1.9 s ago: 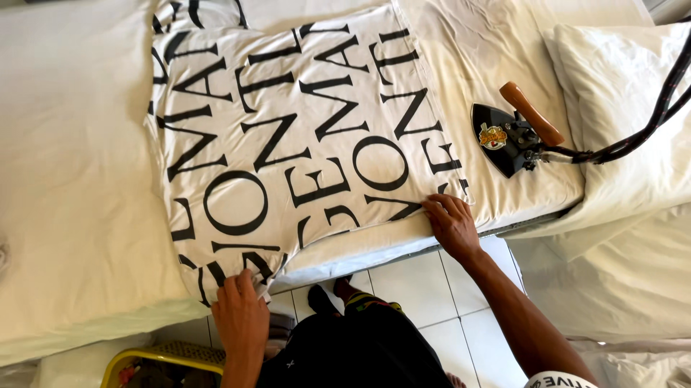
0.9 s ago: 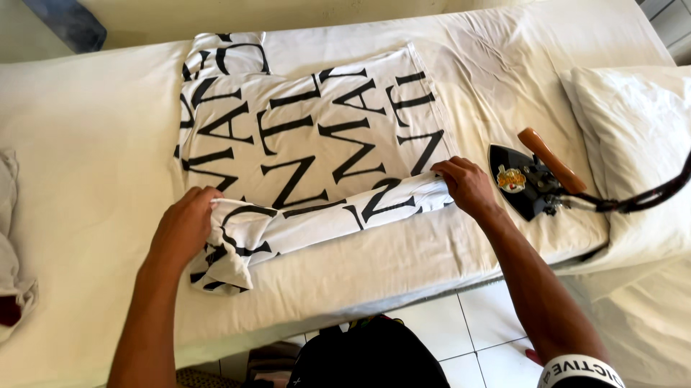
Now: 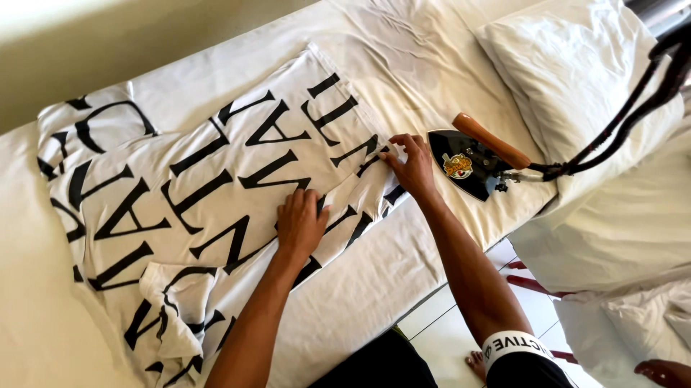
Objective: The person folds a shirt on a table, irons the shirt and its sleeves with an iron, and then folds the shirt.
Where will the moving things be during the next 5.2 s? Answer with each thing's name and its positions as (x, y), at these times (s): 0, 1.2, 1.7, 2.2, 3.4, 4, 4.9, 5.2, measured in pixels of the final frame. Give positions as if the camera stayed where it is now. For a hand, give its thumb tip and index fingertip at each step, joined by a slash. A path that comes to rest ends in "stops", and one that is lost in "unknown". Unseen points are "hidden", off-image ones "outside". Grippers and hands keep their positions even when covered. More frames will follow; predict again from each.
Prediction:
white T-shirt with black lettering: (221, 210) (223, 199) (245, 202) (220, 216) (213, 202) (190, 209) (186, 214) (175, 222)
left hand: (328, 210)/(316, 200) (368, 151)/(365, 153) (290, 256)/(288, 243) (203, 359)/(160, 358) (115, 301)/(111, 305) (110, 363)/(107, 362) (161, 386)/outside (109, 341)/(107, 343)
right hand: (380, 157)/(393, 145) (415, 188)/(421, 194) (305, 256)/(301, 253) (188, 303)/(161, 299) (178, 236)/(181, 219) (140, 261)/(127, 248) (98, 252)/(115, 241) (147, 231)/(143, 222)

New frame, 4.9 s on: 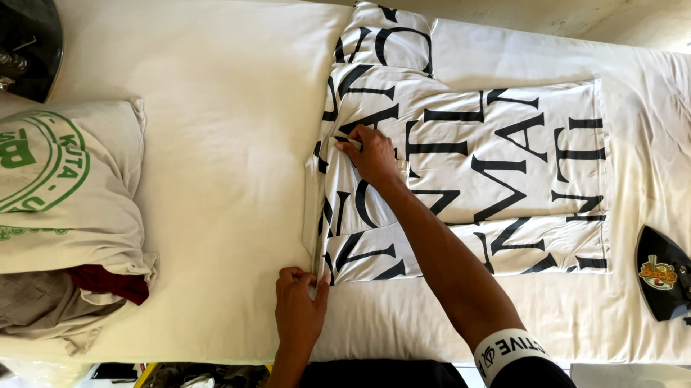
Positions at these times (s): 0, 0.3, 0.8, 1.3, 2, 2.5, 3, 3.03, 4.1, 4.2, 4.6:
white T-shirt with black lettering: (459, 167) (459, 171) (464, 162) (471, 167) (472, 179) (470, 176) (466, 174) (464, 175) stops
left hand: (327, 279)/(318, 286) (326, 221)/(315, 219) (328, 164)/(324, 168) (307, 221)/(305, 217) (315, 270)/(311, 272) (398, 256)/(384, 220) (419, 220)/(421, 211) (417, 221)/(418, 212) (517, 254)/(528, 224) (515, 254)/(524, 221) (659, 292)/outside
right hand: (338, 143)/(354, 143) (397, 154)/(404, 147) (416, 163)/(421, 164) (380, 224)/(388, 192) (400, 274)/(407, 233) (521, 249)/(549, 225) (540, 262)/(567, 234) (540, 262)/(566, 234) (551, 256)/(576, 230) (559, 260)/(586, 234) (676, 276)/outside

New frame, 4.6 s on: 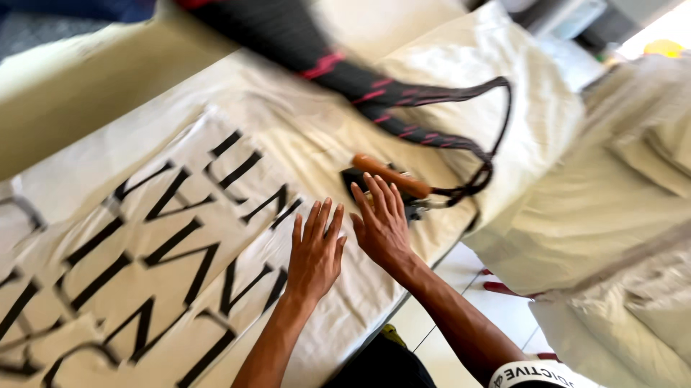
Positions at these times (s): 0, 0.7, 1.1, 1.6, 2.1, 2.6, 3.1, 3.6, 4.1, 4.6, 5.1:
black iron with wooden handle: (383, 191) (346, 215) (263, 279) (278, 271) (292, 235) (222, 294) (185, 377) outside outside outside (41, 355)
left hand: (345, 239)/(342, 208) (328, 283)/(323, 265) (220, 369)/(211, 365) (254, 352)/(247, 350) (256, 368)/(253, 376) outside outside outside outside outside outside
right hand: (351, 213)/(353, 186) (335, 202)/(350, 187) (263, 288)/(257, 272) (280, 255)/(275, 254) (292, 224)/(291, 222) (213, 288)/(214, 279) (155, 378)/(178, 355) outside outside outside/(47, 386) (9, 356)/(42, 336)

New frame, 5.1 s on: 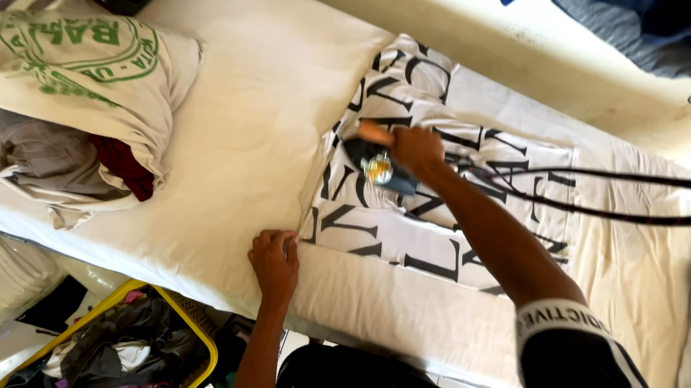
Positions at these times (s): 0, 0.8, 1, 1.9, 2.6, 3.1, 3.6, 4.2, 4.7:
black iron with wooden handle: (383, 160) (361, 184) (380, 142) (407, 152) (592, 289) (605, 296) stops
left hand: (295, 243)/(294, 242) (293, 244)/(293, 243) (294, 244)/(293, 243) (396, 218)/(391, 202) (608, 315)/(637, 300) (439, 243)/(449, 230) (355, 154)/(343, 132) (382, 185)/(379, 149) (380, 208)/(382, 176)
right hand: (392, 147)/(397, 153) (367, 174)/(369, 175) (391, 131)/(393, 132) (425, 136)/(428, 129) (620, 290)/(619, 291) (447, 227)/(455, 211) (408, 175)/(410, 172) (386, 199)/(406, 175) (397, 230)/(418, 206)

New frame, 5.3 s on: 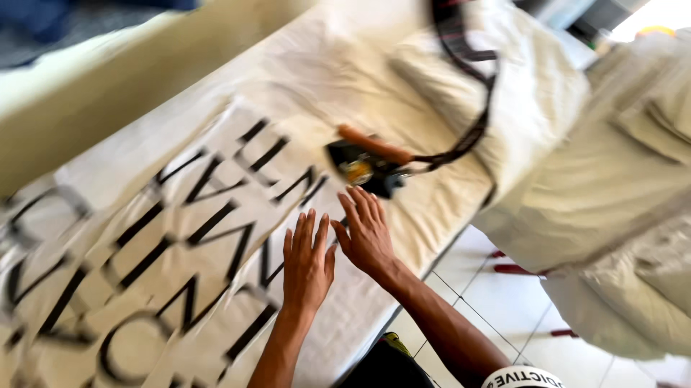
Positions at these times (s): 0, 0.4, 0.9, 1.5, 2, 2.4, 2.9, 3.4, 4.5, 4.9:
black iron with wooden handle: (366, 165) (360, 169) (321, 227) (312, 236) (277, 268) (241, 310) (207, 331) (166, 353) (64, 318) (63, 321)
left hand: (334, 245)/(325, 217) (366, 232)/(362, 209) (289, 273)/(284, 275) (261, 328)/(259, 339) outside outside outside outside outside outside
right hand: (330, 220)/(339, 193) (364, 162)/(370, 147) (326, 217)/(312, 204) (311, 219)/(314, 219) (284, 257)/(281, 258) (238, 302)/(242, 290) (204, 326)/(204, 314) (163, 350)/(167, 332) (44, 300)/(58, 284) (59, 319)/(67, 295)

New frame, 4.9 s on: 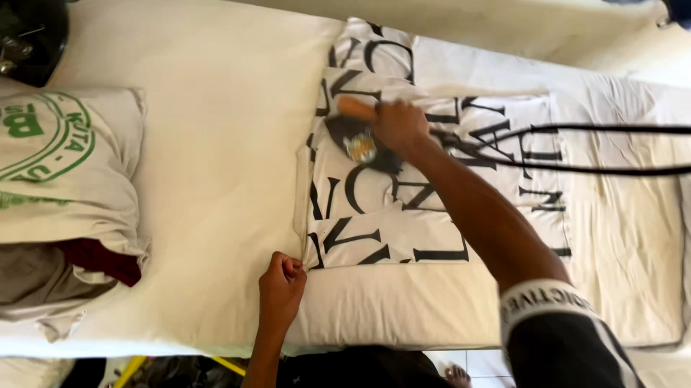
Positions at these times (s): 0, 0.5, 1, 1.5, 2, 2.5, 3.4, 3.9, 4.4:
white T-shirt with black lettering: (434, 164) (434, 164) (434, 164) (434, 164) (434, 164) (434, 164) (444, 162) (447, 165) (452, 162)
black iron with wooden handle: (365, 138) (365, 133) (429, 173) (618, 248) (625, 257) stops
left hand: (299, 279)/(289, 280) (303, 267)/(294, 270) (429, 232)/(422, 221) (606, 269)/(622, 255) (550, 258)/(558, 234) (394, 227)/(385, 206) (350, 171)/(348, 164) (403, 264)/(401, 252) (313, 265)/(317, 252)
right hand: (373, 136)/(376, 124) (388, 126)/(382, 95) (450, 150)/(448, 147) (641, 235)/(637, 239) (567, 228)/(603, 203) (452, 209)/(449, 198) (389, 166)/(391, 159) (417, 228)/(427, 208) (423, 238)/(438, 213)

